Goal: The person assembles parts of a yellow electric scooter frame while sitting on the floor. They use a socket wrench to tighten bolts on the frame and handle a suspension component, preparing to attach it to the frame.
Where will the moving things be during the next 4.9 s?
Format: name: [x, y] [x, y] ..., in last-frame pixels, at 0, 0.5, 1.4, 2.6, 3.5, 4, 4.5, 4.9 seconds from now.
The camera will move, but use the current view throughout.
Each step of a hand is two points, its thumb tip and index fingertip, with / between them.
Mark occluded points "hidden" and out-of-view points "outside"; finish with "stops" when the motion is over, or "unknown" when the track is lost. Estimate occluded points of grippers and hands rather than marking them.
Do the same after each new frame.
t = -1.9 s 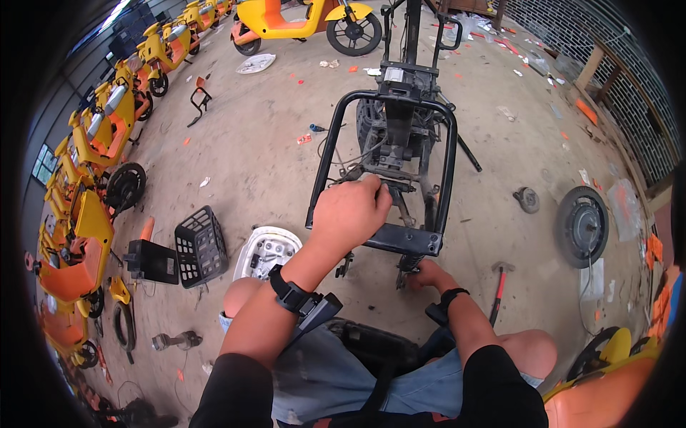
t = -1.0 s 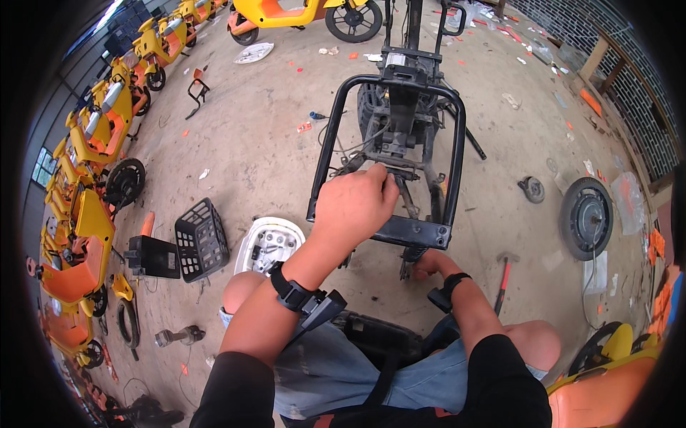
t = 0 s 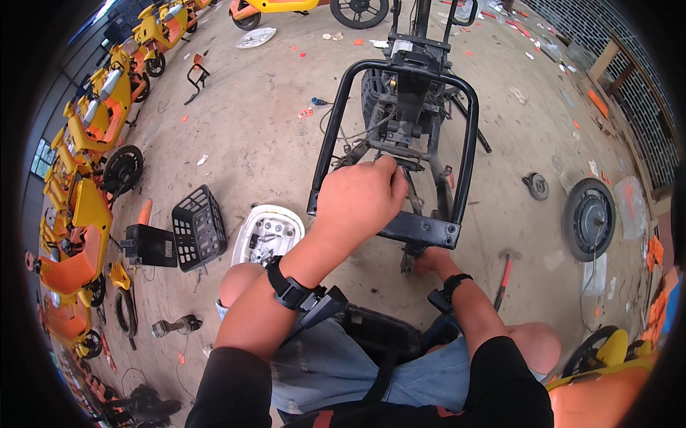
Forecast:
left hand: [400, 171]/[380, 182] [398, 171]/[379, 181] [394, 169]/[378, 178] [396, 173]/[379, 182] [380, 164]/[363, 174] stops

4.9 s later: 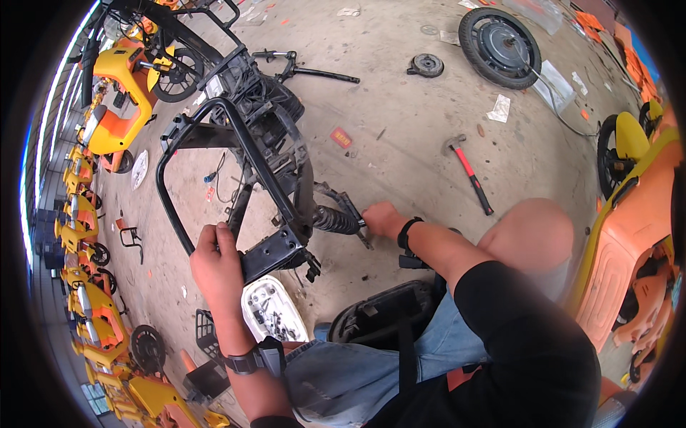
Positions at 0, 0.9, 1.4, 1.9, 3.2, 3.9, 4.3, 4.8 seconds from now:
left hand: [220, 223]/[223, 240] [226, 223]/[227, 241] [227, 222]/[228, 241] [225, 221]/[226, 239] [234, 219]/[236, 234] stops
right hand: [373, 225]/[372, 223] [375, 234]/[382, 233] [383, 227]/[380, 227] [373, 221]/[371, 220] [375, 229]/[381, 227] [382, 222]/[381, 219] stops

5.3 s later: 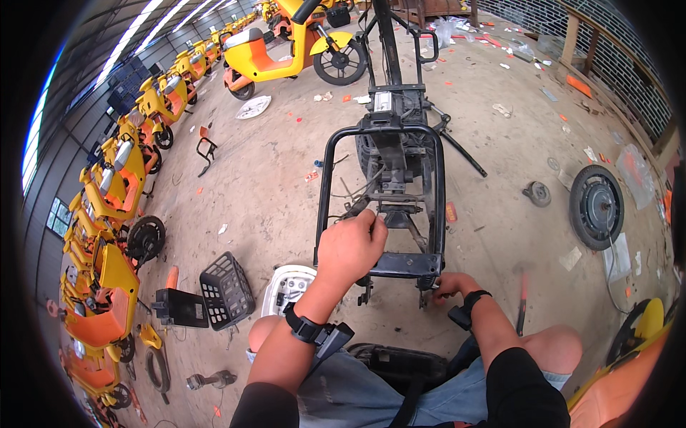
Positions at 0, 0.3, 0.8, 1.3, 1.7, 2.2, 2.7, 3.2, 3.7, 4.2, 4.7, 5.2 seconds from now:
long chrome socket: hidden hidden hidden hidden hidden hidden hidden hidden [513, 195] [445, 233] [410, 289] [407, 282]
short chrome socket: hidden hidden hidden hidden hidden hidden hidden hidden hidden [364, 254] [376, 298] [372, 308]
left hand: [380, 220]/[366, 233] [381, 220]/[368, 232] [381, 221]/[368, 232] [381, 221]/[368, 232] [381, 221]/[367, 232] [383, 219]/[370, 230] [383, 220]/[370, 231] [383, 217]/[372, 228] [361, 190]/[364, 205] [371, 270]/[380, 242] [379, 315]/[402, 283] [372, 326]/[405, 294]
right hand: [434, 298]/[439, 297] [430, 294]/[434, 296] [428, 298]/[437, 299] [426, 296]/[438, 298] [426, 297]/[437, 301] [435, 297]/[431, 292] [436, 294]/[438, 289] [443, 292]/[447, 284] [488, 199]/[488, 200] [429, 244]/[425, 224] [397, 304]/[389, 282] [404, 280]/[391, 263]

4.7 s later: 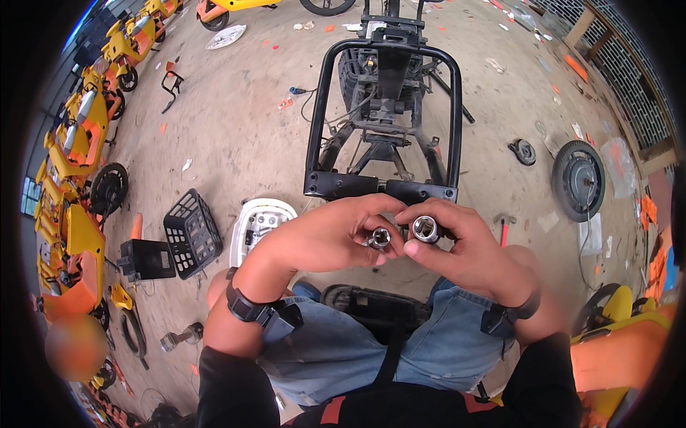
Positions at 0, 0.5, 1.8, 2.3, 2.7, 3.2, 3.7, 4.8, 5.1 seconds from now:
long chrome socket: [426, 228] [421, 220] [407, 251] [404, 283] [254, 353] [315, 411] hidden hidden [337, 405]
short chrome socket: [379, 238] [374, 250] hidden hidden [260, 351] hidden hidden [270, 411] [270, 411]
left hand: [383, 259]/[410, 221] [377, 272]/[414, 234] [403, 271]/[407, 272] [405, 244]/[428, 257] [280, 359]/[280, 346] [310, 402]/[309, 402] [367, 395]/[365, 392] [285, 418]/[298, 423] outside
right hand: [409, 246]/[399, 219] [424, 217]/[401, 196] [403, 267]/[398, 248] [414, 285]/[408, 261] [420, 278]/[409, 263] [423, 248]/[418, 241] [445, 220]/[443, 212] [437, 225]/[435, 216] [431, 227]/[428, 220]

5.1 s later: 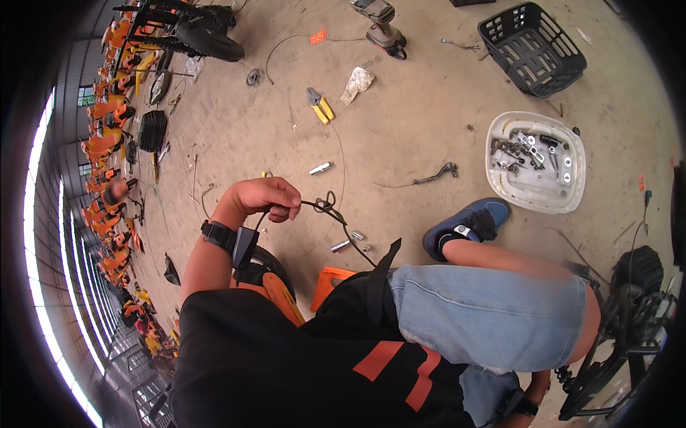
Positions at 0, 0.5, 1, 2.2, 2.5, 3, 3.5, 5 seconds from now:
short chrome socket: [358, 235] [358, 235] [358, 235] [358, 235] [392, 181] hidden hidden hidden
stepped chrome socket: [320, 168] [320, 168] [320, 168] [320, 168] [320, 168] [320, 168] [320, 168] [355, 252]
left hand: [296, 202]/[291, 217] [235, 149]/[225, 166] [309, 205]/[298, 219] [357, 193]/[355, 178] [389, 195]/[385, 178] [344, 272]/[348, 266] [367, 259]/[364, 249] [353, 263]/[346, 257]
right hand: [535, 346]/[539, 339] [535, 341]/[538, 333] [535, 340]/[538, 333] [530, 349]/[533, 342] [528, 351]/[531, 344] [526, 357]/[529, 351] stops

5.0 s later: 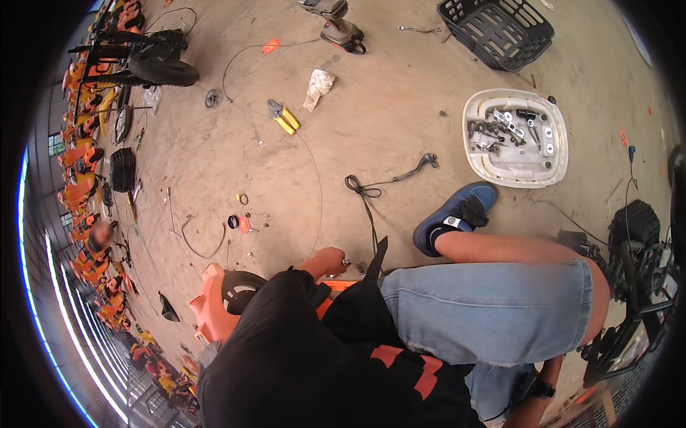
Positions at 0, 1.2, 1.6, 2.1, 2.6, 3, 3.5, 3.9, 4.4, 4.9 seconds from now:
stepped chrome socket: [345, 262] [653, 317] [580, 410] [581, 419] [581, 362] [581, 352] [582, 353] [575, 357] [579, 354] [582, 358]
left hand: [345, 273]/[337, 268] [642, 309]/[637, 294] [570, 396]/[582, 392] [577, 386]/[585, 395] [617, 344]/[616, 332] [622, 335]/[621, 318] stops
right hand: [538, 331]/[540, 323] [548, 344]/[552, 332] [560, 378]/[564, 370] [571, 397]/[572, 387] [581, 347]/[577, 339] [584, 338]/[573, 333] [587, 335]/[572, 338] [569, 339]/[570, 335] [572, 338]/[576, 333] [580, 341]/[574, 336]

